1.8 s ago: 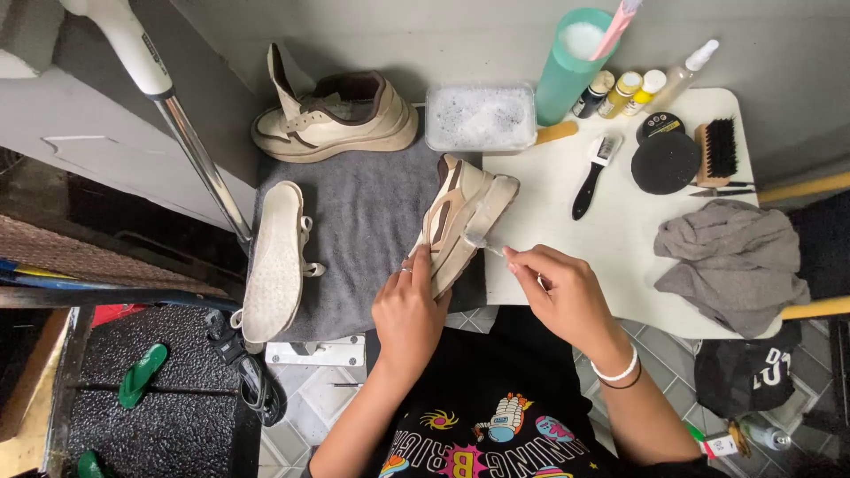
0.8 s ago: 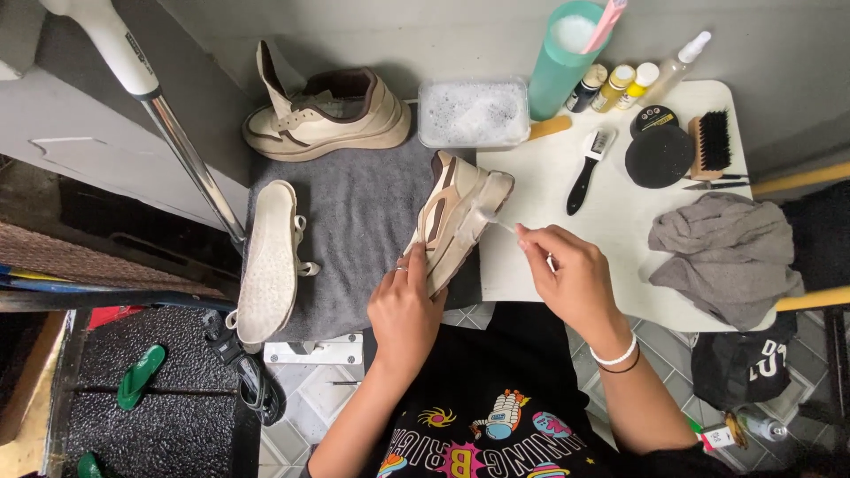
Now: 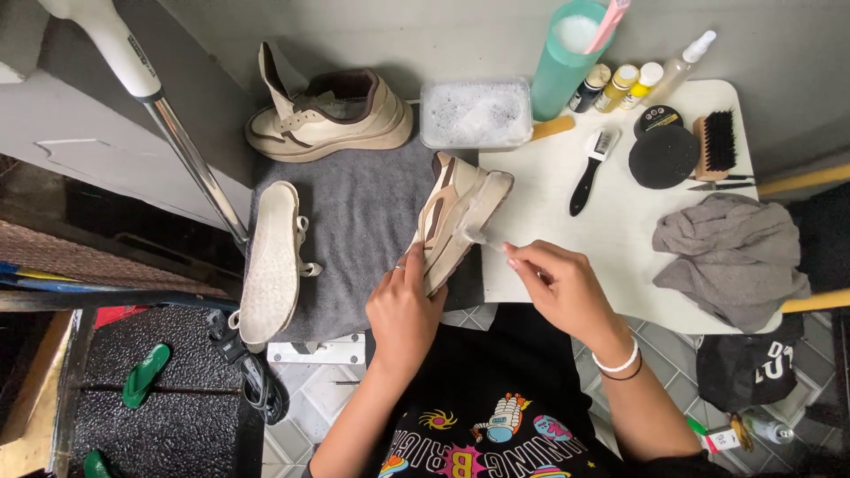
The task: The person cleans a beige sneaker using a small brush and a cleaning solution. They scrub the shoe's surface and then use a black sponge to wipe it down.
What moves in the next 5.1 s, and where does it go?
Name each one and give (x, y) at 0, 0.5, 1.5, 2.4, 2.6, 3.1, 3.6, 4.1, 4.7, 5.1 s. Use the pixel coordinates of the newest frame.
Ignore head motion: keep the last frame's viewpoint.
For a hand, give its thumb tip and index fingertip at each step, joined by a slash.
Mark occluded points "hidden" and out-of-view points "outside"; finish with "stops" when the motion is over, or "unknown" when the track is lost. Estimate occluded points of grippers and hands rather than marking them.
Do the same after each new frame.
clear toothbrush: (498, 246) (505, 233) (504, 232) (509, 230) (495, 245) (498, 242) (501, 230) (519, 213) (507, 221) (524, 198)
right hand: (517, 260)/(507, 268) (525, 250)/(515, 253) (518, 248)/(510, 255) (526, 246)/(516, 253) (511, 256)/(502, 266) (516, 255)/(508, 262) (523, 245)/(510, 248) (532, 226)/(523, 232) (523, 236)/(513, 243) (543, 212)/(531, 217)

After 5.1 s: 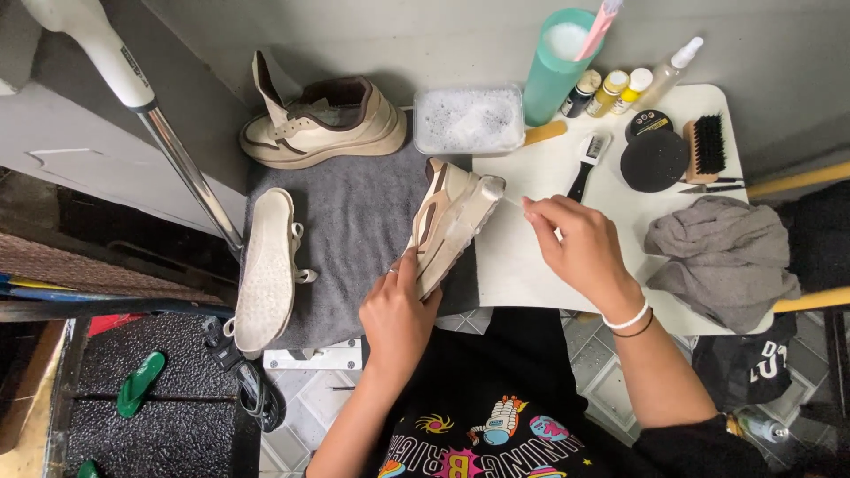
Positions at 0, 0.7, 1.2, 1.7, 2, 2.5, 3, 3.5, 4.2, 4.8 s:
clear toothbrush: (517, 202) (515, 192) (513, 191) (509, 210) (520, 189) (511, 210) (521, 188) (510, 208) (527, 202) (496, 239)
right hand: (535, 215)/(523, 220) (531, 204)/(525, 210) (528, 212)/(519, 216) (530, 219)/(518, 224) (542, 206)/(534, 210) (529, 216)/(516, 223) (538, 204)/(527, 203) (530, 214)/(515, 215) (541, 220)/(532, 220) (517, 254)/(503, 259)

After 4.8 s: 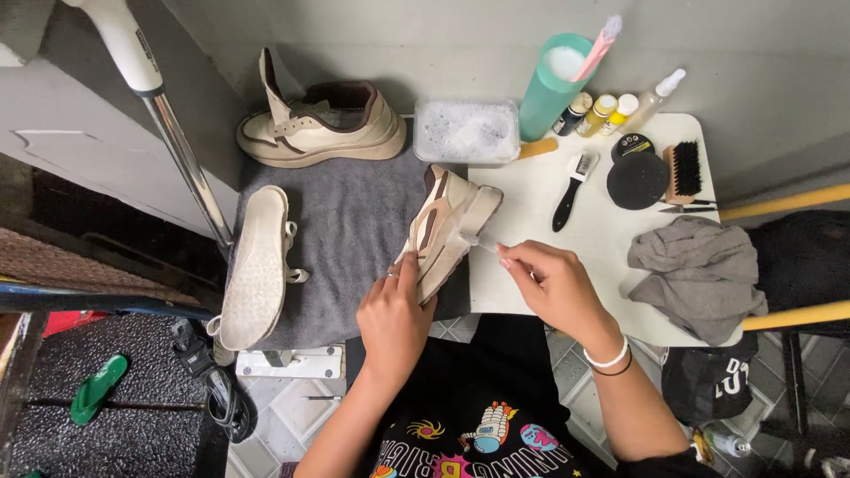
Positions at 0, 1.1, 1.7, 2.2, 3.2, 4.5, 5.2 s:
clear toothbrush: (493, 247) (496, 240) (508, 224) (513, 226) (513, 207) (500, 235) (497, 243)
right hand: (512, 262)/(500, 266) (516, 254)/(505, 258) (521, 239)/(512, 243) (526, 242)/(516, 245) (530, 218)/(522, 223) (512, 249)/(503, 253) (508, 258)/(501, 264)

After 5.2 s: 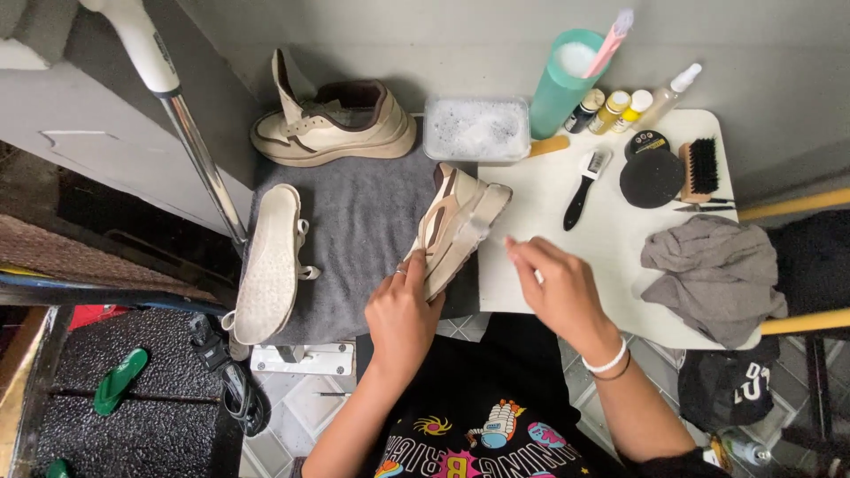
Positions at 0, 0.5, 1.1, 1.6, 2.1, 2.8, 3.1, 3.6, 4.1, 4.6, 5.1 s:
clear toothbrush: (503, 240) (496, 247) (486, 259) (484, 262) (484, 261) (514, 226) (494, 248) (503, 237) (518, 219) (522, 208) (524, 209)
right hand: (515, 256)/(508, 262) (508, 261)/(501, 268) (503, 271)/(494, 278) (500, 274)/(491, 280) (502, 273)/(490, 281) (526, 242)/(518, 247) (513, 264)/(504, 267) (517, 256)/(507, 260) (530, 237)/(523, 242) (537, 221)/(531, 227) (537, 221)/(530, 224)

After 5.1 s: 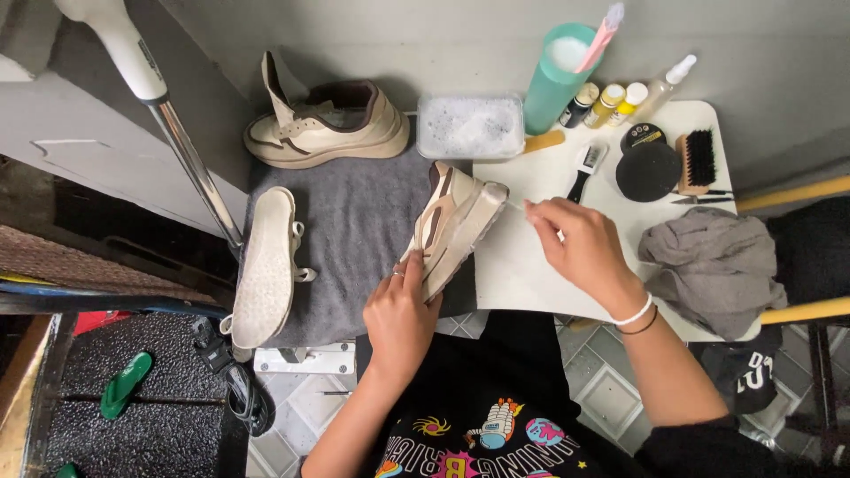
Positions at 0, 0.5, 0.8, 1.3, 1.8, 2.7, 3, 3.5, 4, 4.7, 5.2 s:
clear toothbrush: (519, 207) (525, 209) (522, 212) (516, 220) (505, 227) (524, 140) (524, 163) (509, 223) (499, 240) (509, 219) (509, 214)
right hand: (533, 219)/(526, 222) (541, 223)/(533, 230) (535, 228)/(528, 235) (528, 234)/(523, 239) (521, 241)/(511, 244) (536, 149)/(533, 158) (537, 179)/(529, 169) (525, 240)/(513, 243) (515, 256)/(503, 261) (523, 237)/(515, 238) (524, 227)/(517, 230)

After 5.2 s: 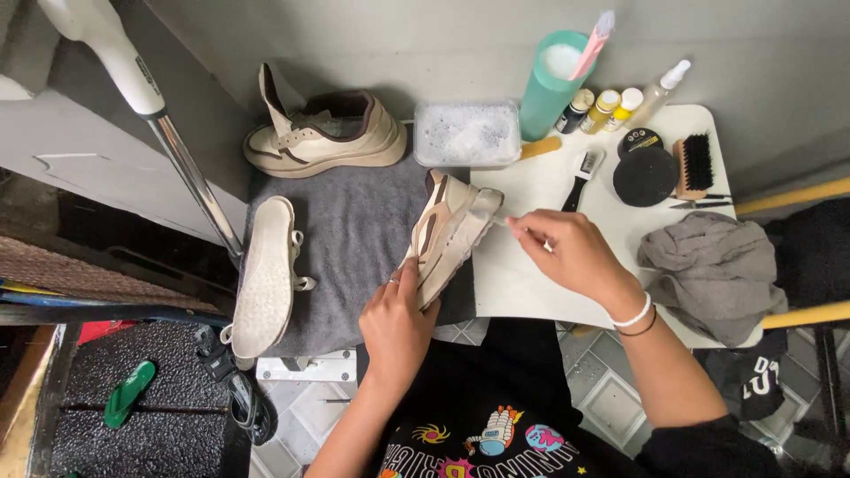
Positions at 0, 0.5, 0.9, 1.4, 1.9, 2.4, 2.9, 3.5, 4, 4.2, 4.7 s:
clear toothbrush: (505, 222) (511, 214) (502, 229) (517, 220) (509, 230) (508, 228) (513, 212) (495, 243) (491, 239) (504, 219) (496, 231)
right hand: (519, 234)/(513, 237) (531, 228)/(520, 231) (521, 239)/(510, 245) (533, 234)/(520, 238) (524, 246)/(515, 252) (520, 243)/(512, 249) (527, 225)/(521, 226) (510, 257)/(502, 263) (509, 256)/(499, 259) (518, 236)/(513, 241) (514, 249)/(506, 251)

